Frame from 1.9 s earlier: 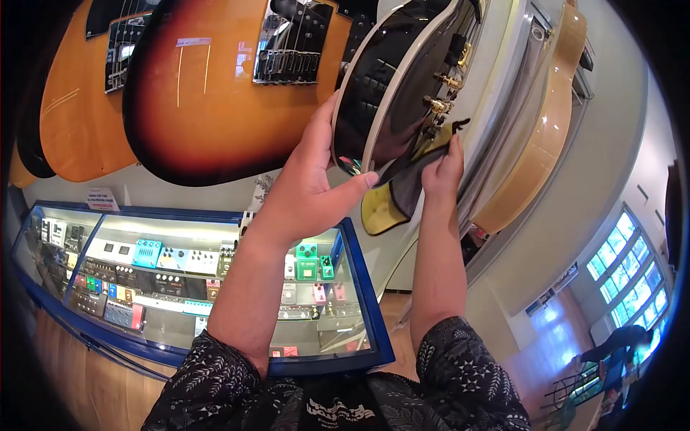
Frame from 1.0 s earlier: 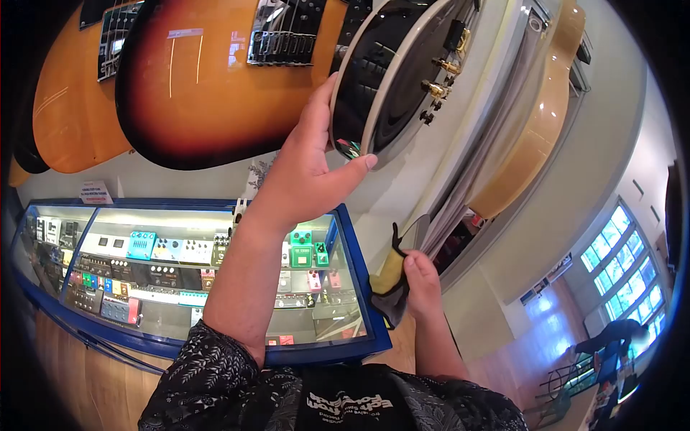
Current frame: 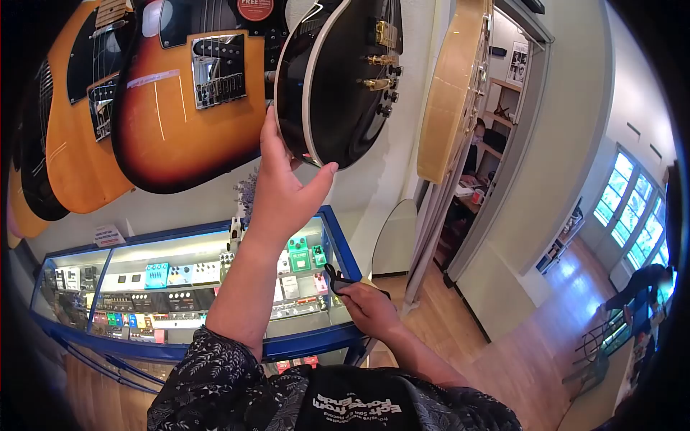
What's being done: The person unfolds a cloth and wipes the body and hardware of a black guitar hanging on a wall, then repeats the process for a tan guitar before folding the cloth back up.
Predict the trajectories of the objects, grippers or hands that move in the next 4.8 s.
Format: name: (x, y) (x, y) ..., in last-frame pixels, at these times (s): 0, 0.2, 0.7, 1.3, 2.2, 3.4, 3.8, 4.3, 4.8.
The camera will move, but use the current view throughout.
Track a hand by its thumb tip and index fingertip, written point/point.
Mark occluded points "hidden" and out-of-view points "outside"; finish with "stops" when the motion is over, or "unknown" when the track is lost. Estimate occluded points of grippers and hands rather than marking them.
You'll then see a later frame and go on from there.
grey and yellow cloth: (342, 283) (340, 286) (304, 290) (208, 292) (243, 312) (232, 300) (228, 304) (232, 311) (241, 319)
black guitar with gold hardware: (345, 75) (340, 74) (326, 126) stops
left hand: (331, 165)/(277, 108) (324, 174)/(281, 123) (308, 308)/(316, 266) (145, 278)/(142, 285) (194, 265)/(187, 269) (182, 282)/(183, 279) (186, 333)/(190, 330) (216, 313)/(223, 289) (229, 314)/(225, 279)
right hand: (345, 300)/(342, 292) (344, 302)/(341, 294) (311, 294)/(299, 282) (313, 279)/(286, 253) (270, 257)/(274, 253) (281, 258)/(280, 255) (294, 291)/(284, 288) (258, 290)/(247, 273) (243, 301)/(235, 275)

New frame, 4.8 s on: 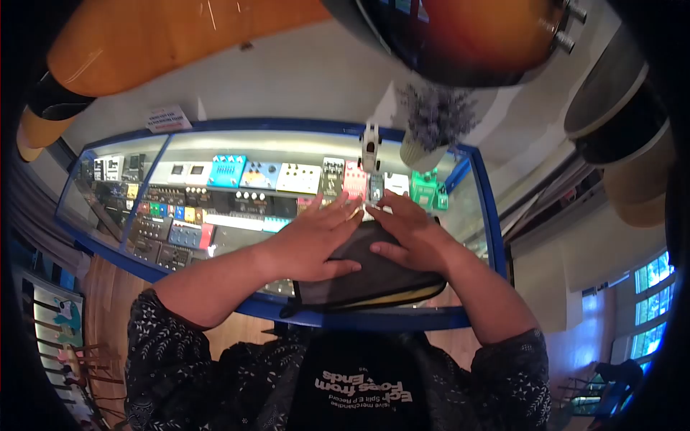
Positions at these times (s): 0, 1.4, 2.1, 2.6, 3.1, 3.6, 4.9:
grey and yellow cloth: (369, 275) (376, 246) (382, 244) (399, 256) (522, 306) (636, 273) hidden
left hand: (355, 266)/(357, 212) (316, 220)/(326, 177) (315, 207)/(318, 175) (314, 192)/(314, 170) (400, 234)/(404, 213) unknown
right hand: (376, 250)/(372, 209) (426, 223)/(430, 210) (433, 221)/(432, 211) (456, 227)/(449, 217) (553, 298)/(542, 290) (652, 262)/(651, 250) unknown

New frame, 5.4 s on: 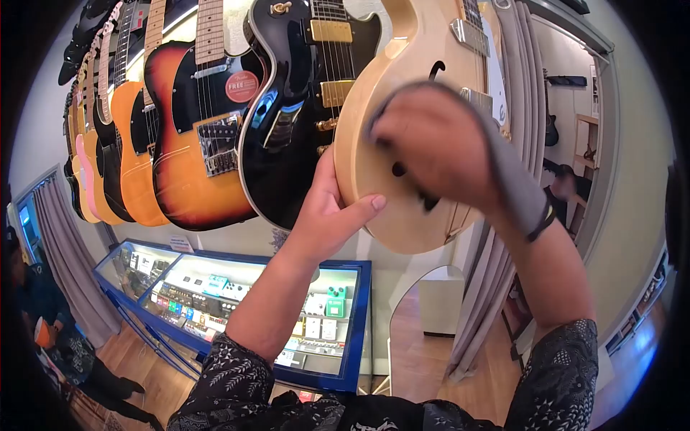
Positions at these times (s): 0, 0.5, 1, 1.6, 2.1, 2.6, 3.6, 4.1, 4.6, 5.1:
grey and yellow cloth: (498, 151) (491, 133) (497, 138) (470, 177) (467, 91) (445, 100) (489, 46) (508, 52) (507, 23) (525, 10)
tan hollow-body guitar: (420, 124) (416, 125) (415, 123) (425, 112) (432, 128) (434, 130) (432, 120) (425, 115) (431, 113) (432, 109)
left hand: (382, 198)/(359, 136) (383, 195)/(357, 133) (382, 197)/(359, 135) (381, 198)/(360, 138) (389, 203)/(367, 141) (393, 201)/(372, 142) (401, 206)/(377, 139) stops
right hand: (397, 155)/(385, 138) (393, 148)/(370, 132) (398, 138)/(380, 120) (379, 173)/(357, 161) (380, 118)/(378, 95) (367, 138)/(374, 106) (418, 5)/outside (432, 14)/outside outside outside

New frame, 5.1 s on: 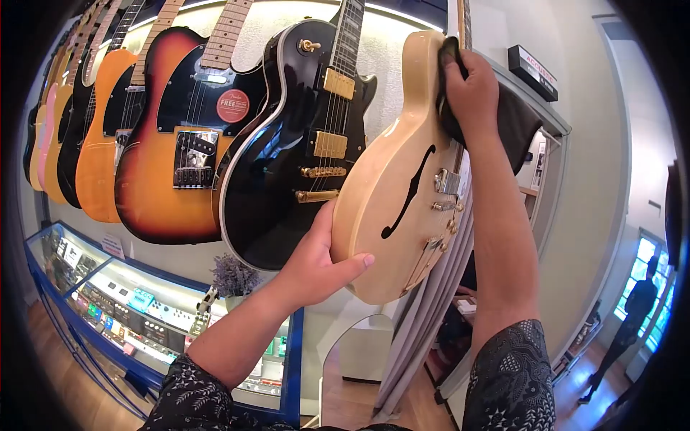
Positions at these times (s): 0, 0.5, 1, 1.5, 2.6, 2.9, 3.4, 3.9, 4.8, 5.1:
grey and yellow cloth: (507, 113) (500, 84) (391, 203) (461, 189) (437, 240) (448, 242) (426, 231) (377, 302) (394, 323) (414, 313)
tan hollow-body guitar: (404, 178) (400, 178) (401, 170) (395, 181) (406, 181) (407, 181) (401, 180) (402, 185) (404, 200) (406, 199)
right hand: (446, 59)/(450, 65) (417, 35)/(421, 32) (401, 208)/(396, 187) (427, 174)/(424, 153) (398, 255)/(394, 238) (394, 256)/(391, 235) (430, 224)/(427, 204) (381, 305)/(378, 289) (423, 302)/(419, 298) (433, 297)/(428, 293)

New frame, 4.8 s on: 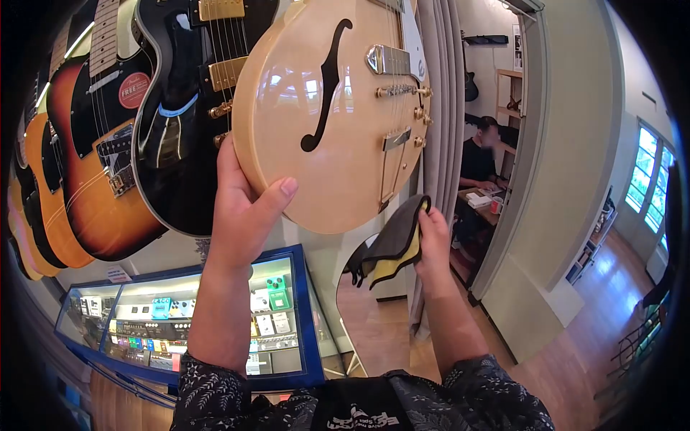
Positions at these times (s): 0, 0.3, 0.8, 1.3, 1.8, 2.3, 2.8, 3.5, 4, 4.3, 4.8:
grey and yellow cloth: (392, 242) (408, 227) (398, 328) (421, 372) (444, 328) (361, 345) (259, 370) (233, 351) (246, 338) (233, 330) (223, 354)
tan hollow-body guitar: (336, 97) (339, 95) (353, 88) (345, 96) (165, 225) stops
left hand: (290, 179)/(260, 122) (295, 182)/(261, 127) (340, 225)/(301, 176) (346, 243)/(318, 199) (344, 304)/(328, 262) (346, 371)/(342, 312) (199, 359)/(198, 327) (152, 310)/(158, 304) (180, 308)/(183, 303) (167, 305)/(171, 299) (159, 367)/(165, 362)
right hand: (419, 211)/(413, 207) (427, 204)/(420, 200) (412, 310)/(408, 311) (430, 364)/(429, 362) (454, 308)/(449, 305) (329, 341)/(323, 327) (203, 380)/(196, 368) (225, 316)/(220, 298) (264, 301)/(266, 295) (246, 295)/(249, 290) (249, 374)/(246, 364)

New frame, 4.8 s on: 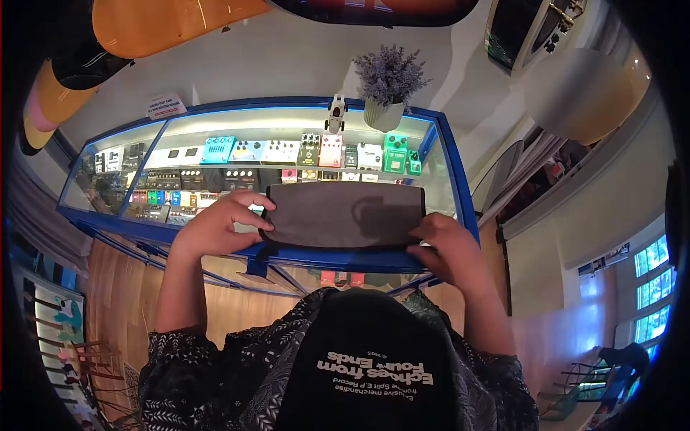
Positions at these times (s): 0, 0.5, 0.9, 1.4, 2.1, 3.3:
grey and yellow cloth: (345, 215) (346, 212) (378, 190) (383, 190) (367, 189) (357, 185)
left hand: (253, 234)/(271, 224) (333, 214)/(336, 176) (356, 184)/(361, 149) (332, 178)/(339, 148) (317, 144)/(322, 133) (301, 147)/(306, 128)
right hand: (418, 247)/(420, 233) (364, 222)/(361, 188) (409, 180)/(417, 158) (436, 172)/(443, 169) (338, 156)/(346, 128) (455, 352)/(459, 353)

